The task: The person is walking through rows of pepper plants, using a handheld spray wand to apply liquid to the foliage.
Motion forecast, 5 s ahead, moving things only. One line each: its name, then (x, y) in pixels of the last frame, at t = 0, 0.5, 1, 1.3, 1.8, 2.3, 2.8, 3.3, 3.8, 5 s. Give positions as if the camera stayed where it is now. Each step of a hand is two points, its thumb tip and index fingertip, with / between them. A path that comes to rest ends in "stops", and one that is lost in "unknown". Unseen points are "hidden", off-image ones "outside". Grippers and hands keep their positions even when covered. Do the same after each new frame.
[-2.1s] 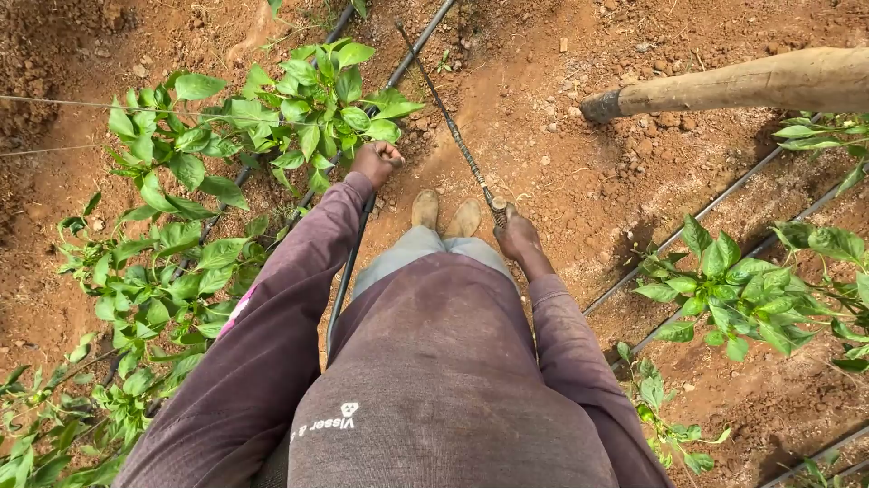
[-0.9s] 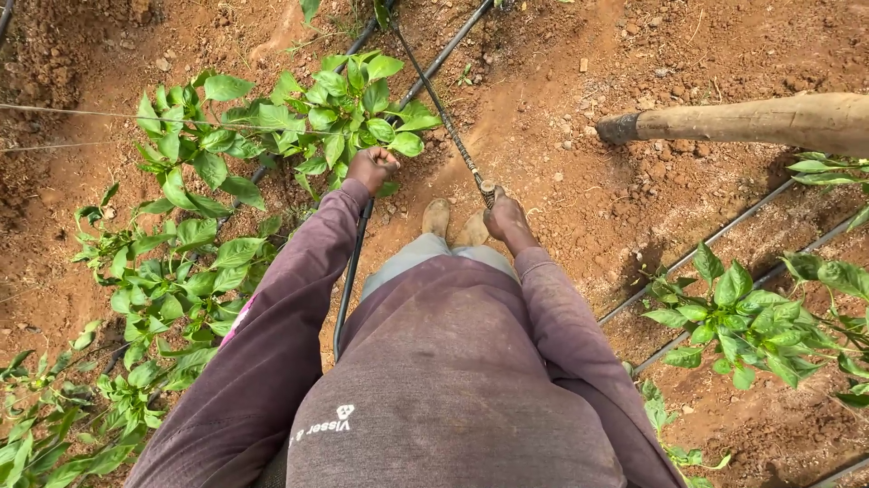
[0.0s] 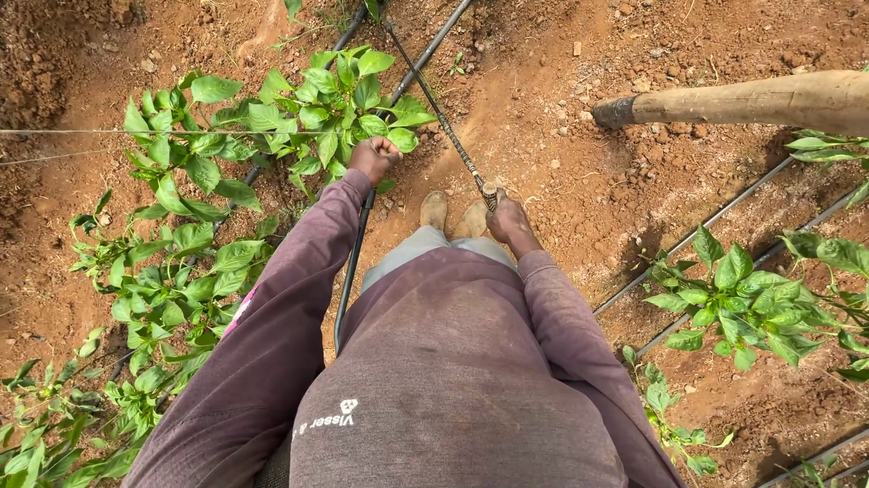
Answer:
spray wand: (448, 129) (454, 135) (518, 123) (587, 84) outside outside outside outside outside outside
black sprayer pump lever: (354, 253) (330, 292) (361, 232) (358, 253) (427, 168) (445, 161) (434, 150) (427, 151) (450, 112) (440, 155)
left hand: (401, 156)/(402, 155) (369, 214)/(370, 219) (404, 152)/(409, 152) (413, 200)/(404, 199) (468, 68)/(464, 73) (490, 47)/(485, 49) (471, 42)/(468, 40) (463, 43)/(459, 42) (464, 2)/(468, 23) (457, 40)/(458, 49)
right hand: (487, 215)/(496, 196) (496, 231)/(504, 207) (530, 235)/(542, 223) (571, 207)/(585, 199) (631, 101)/(643, 103) (634, 94)/(649, 98) (638, 80)/(649, 84) (633, 88)/(645, 87) (643, 63)/(655, 59) (632, 38)/(648, 30)

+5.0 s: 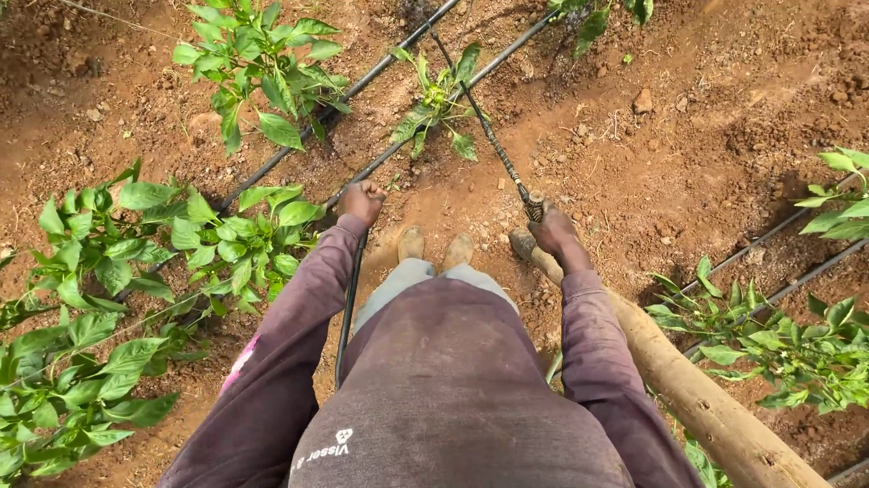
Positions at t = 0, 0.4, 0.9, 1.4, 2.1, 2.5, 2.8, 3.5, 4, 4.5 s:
spray wand: (492, 138) (489, 143) (489, 145) (534, 152) (560, 160) (562, 159) (585, 156) (668, 54) outside outside
black sprayer pump lever: (353, 287) (345, 285) (344, 284) (314, 334) (337, 261) (320, 283) (398, 203) (478, 129) (527, 87) (586, 84)
left hand: (383, 193)/(384, 199) (378, 195)/(379, 200) (379, 193)/(381, 197) (323, 288)/(326, 296) (376, 184)/(378, 188) (316, 246)/(320, 256) (456, 140)/(443, 143) (588, 60)/(582, 64) (634, 3)/(632, 8) outside
right hand: (520, 229)/(536, 220) (516, 235)/(530, 225) (517, 235)/(531, 224) (526, 254)/(542, 247) (533, 246)/(543, 247) (541, 235)/(561, 235) (566, 207)/(575, 208) (650, 140)/(662, 130) (709, 90)/(704, 83) (726, 85)/(721, 74)

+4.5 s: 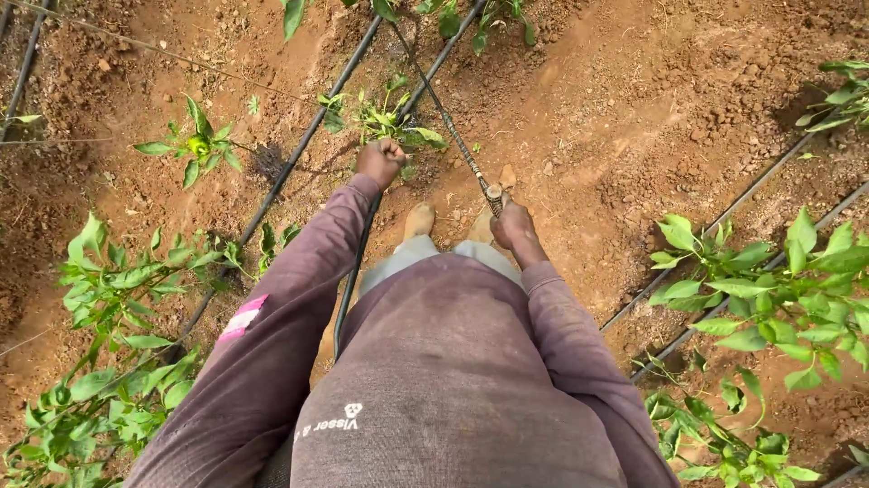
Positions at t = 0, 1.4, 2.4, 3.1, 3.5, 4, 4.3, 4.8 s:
spray wand: (451, 125) (533, 142) (527, 150) (524, 149) (524, 160) (556, 129) (574, 105) outside
black sprayer pump lever: (357, 260) (376, 245) (362, 237) (372, 234) (402, 255) (407, 222) (428, 169) (457, 122)
left hand: (406, 159)/(406, 162) (420, 156)/(421, 161) (423, 160)/(418, 160) (431, 155)/(428, 154) (448, 183)/(446, 188) (470, 124)/(466, 130) (491, 78)/(495, 82) (521, 22)/(519, 22)
right hand: (493, 222)/(500, 201) (545, 238)/(553, 224) (532, 242)/(539, 230) (530, 240)/(537, 224) (540, 252)/(550, 230) (577, 222)/(583, 202) (606, 203)/(610, 184) (657, 102)/(668, 91)

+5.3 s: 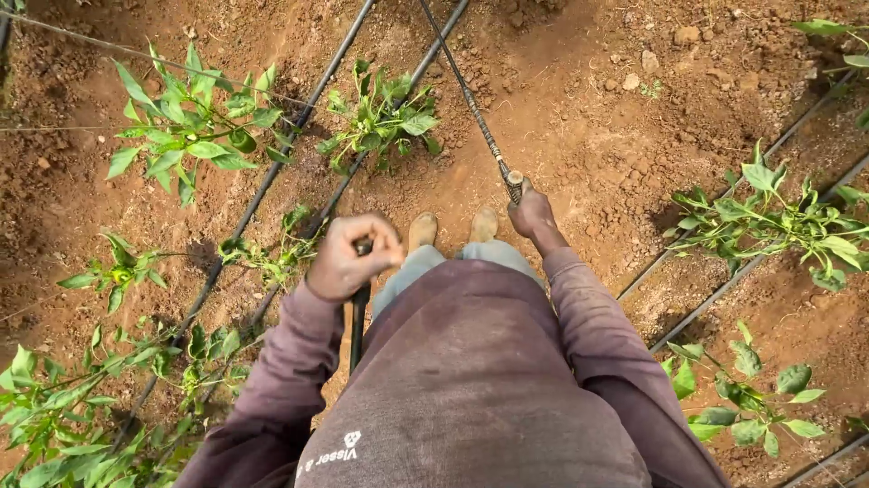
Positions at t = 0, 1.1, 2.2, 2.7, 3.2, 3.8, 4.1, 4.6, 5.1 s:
spray wand: (477, 113) (478, 104) (562, 134) (540, 129) (530, 153) (546, 131) (566, 121) (530, 68) (629, 68)
black sprayer pump lever: (358, 306) (378, 267) (359, 319) (345, 295) (334, 276) (389, 231) (438, 214) (487, 175) (465, 150)
left hand: (407, 256)/(397, 254) (409, 172)/(408, 176) (406, 250)/(406, 246) (357, 191)/(359, 191) (370, 181)/(370, 184) (448, 144)/(447, 145) (508, 118)/(507, 118) (565, 63)/(561, 63) (521, 33)/(522, 37)
right hand: (511, 206)/(517, 185) (516, 214)/(521, 194) (564, 222)/(576, 210) (540, 206)/(550, 201) (518, 236)/(531, 229) (550, 222)/(560, 208) (584, 214)/(593, 195) (589, 160)/(592, 144) (706, 173)/(707, 164)

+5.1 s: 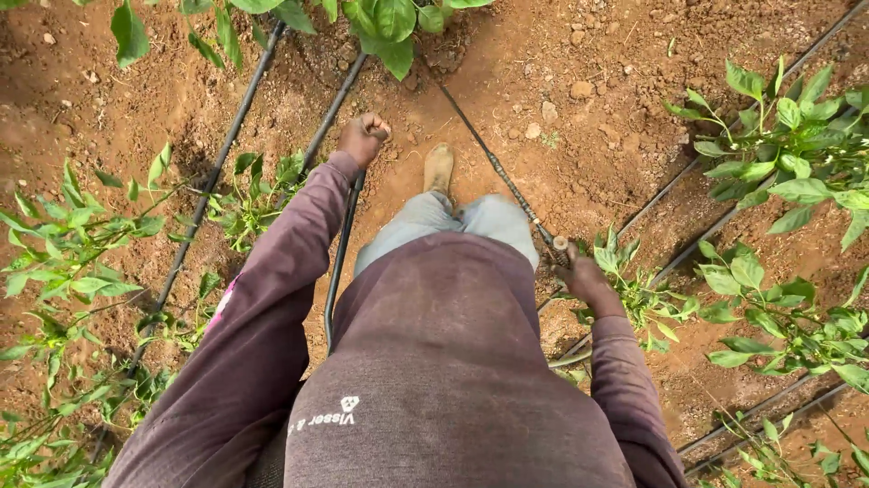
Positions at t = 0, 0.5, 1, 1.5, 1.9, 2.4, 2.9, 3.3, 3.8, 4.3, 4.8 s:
spray wand: (494, 161) (641, 81) outside outside outside outside outside outside outside outside outside
black sprayer pump lever: (342, 248) (357, 229) (436, 168) (459, 177) (518, 169) (438, 173) (419, 174) (438, 177) (407, 193) stops
left hand: (389, 131)/(391, 134) (366, 150)/(376, 167) (473, 46)/(473, 50) (494, 45)/(494, 49) (537, 59)/(548, 79) (469, 45)/(465, 53) (447, 45)/(448, 52) (460, 101)/(463, 104) (413, 62)/(407, 72) (415, 75)/(414, 81) (425, 68)/(422, 73)
right hand: (553, 272)/(564, 253) (632, 213)/(649, 204) (620, 129)/(629, 107) (633, 127)/(643, 105) (640, 128)/(644, 113) (646, 134)/(656, 109) (634, 129)/(641, 113) (610, 114)/(614, 86) (589, 91)/(594, 67) (591, 82)/(590, 64) (591, 100)/(589, 83)

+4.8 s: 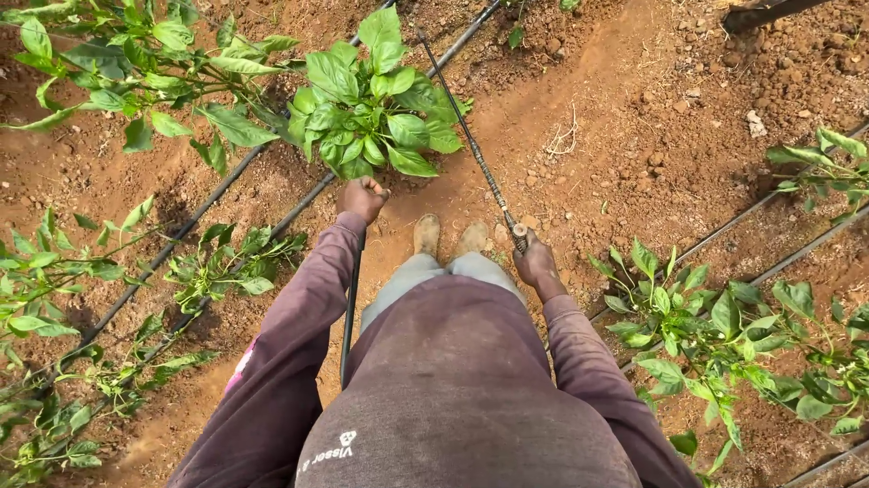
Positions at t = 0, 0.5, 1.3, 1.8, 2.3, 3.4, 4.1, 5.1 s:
spray wand: (475, 149) (480, 150) (597, 176) (665, 45) (685, 18) outside outside outside
black sprayer pump lever: (352, 291) (360, 280) (421, 234) (425, 167) (461, 139) (497, 132) (503, 155) (497, 158)
left hand: (388, 194)/(385, 197) (404, 187)/(397, 190) (478, 152)/(478, 147) (484, 71)/(479, 74) (512, 33)/(512, 34) (558, 26)/(553, 22) (545, 43)/(540, 45) (527, 50)/(523, 51)
right hand: (513, 254)/(517, 237) (519, 256)/(522, 238) (604, 294)/(619, 284) (640, 151)/(657, 145) (664, 122)/(671, 119) (680, 111)/(683, 108) (695, 121)/(696, 117) (677, 89)/(677, 80)

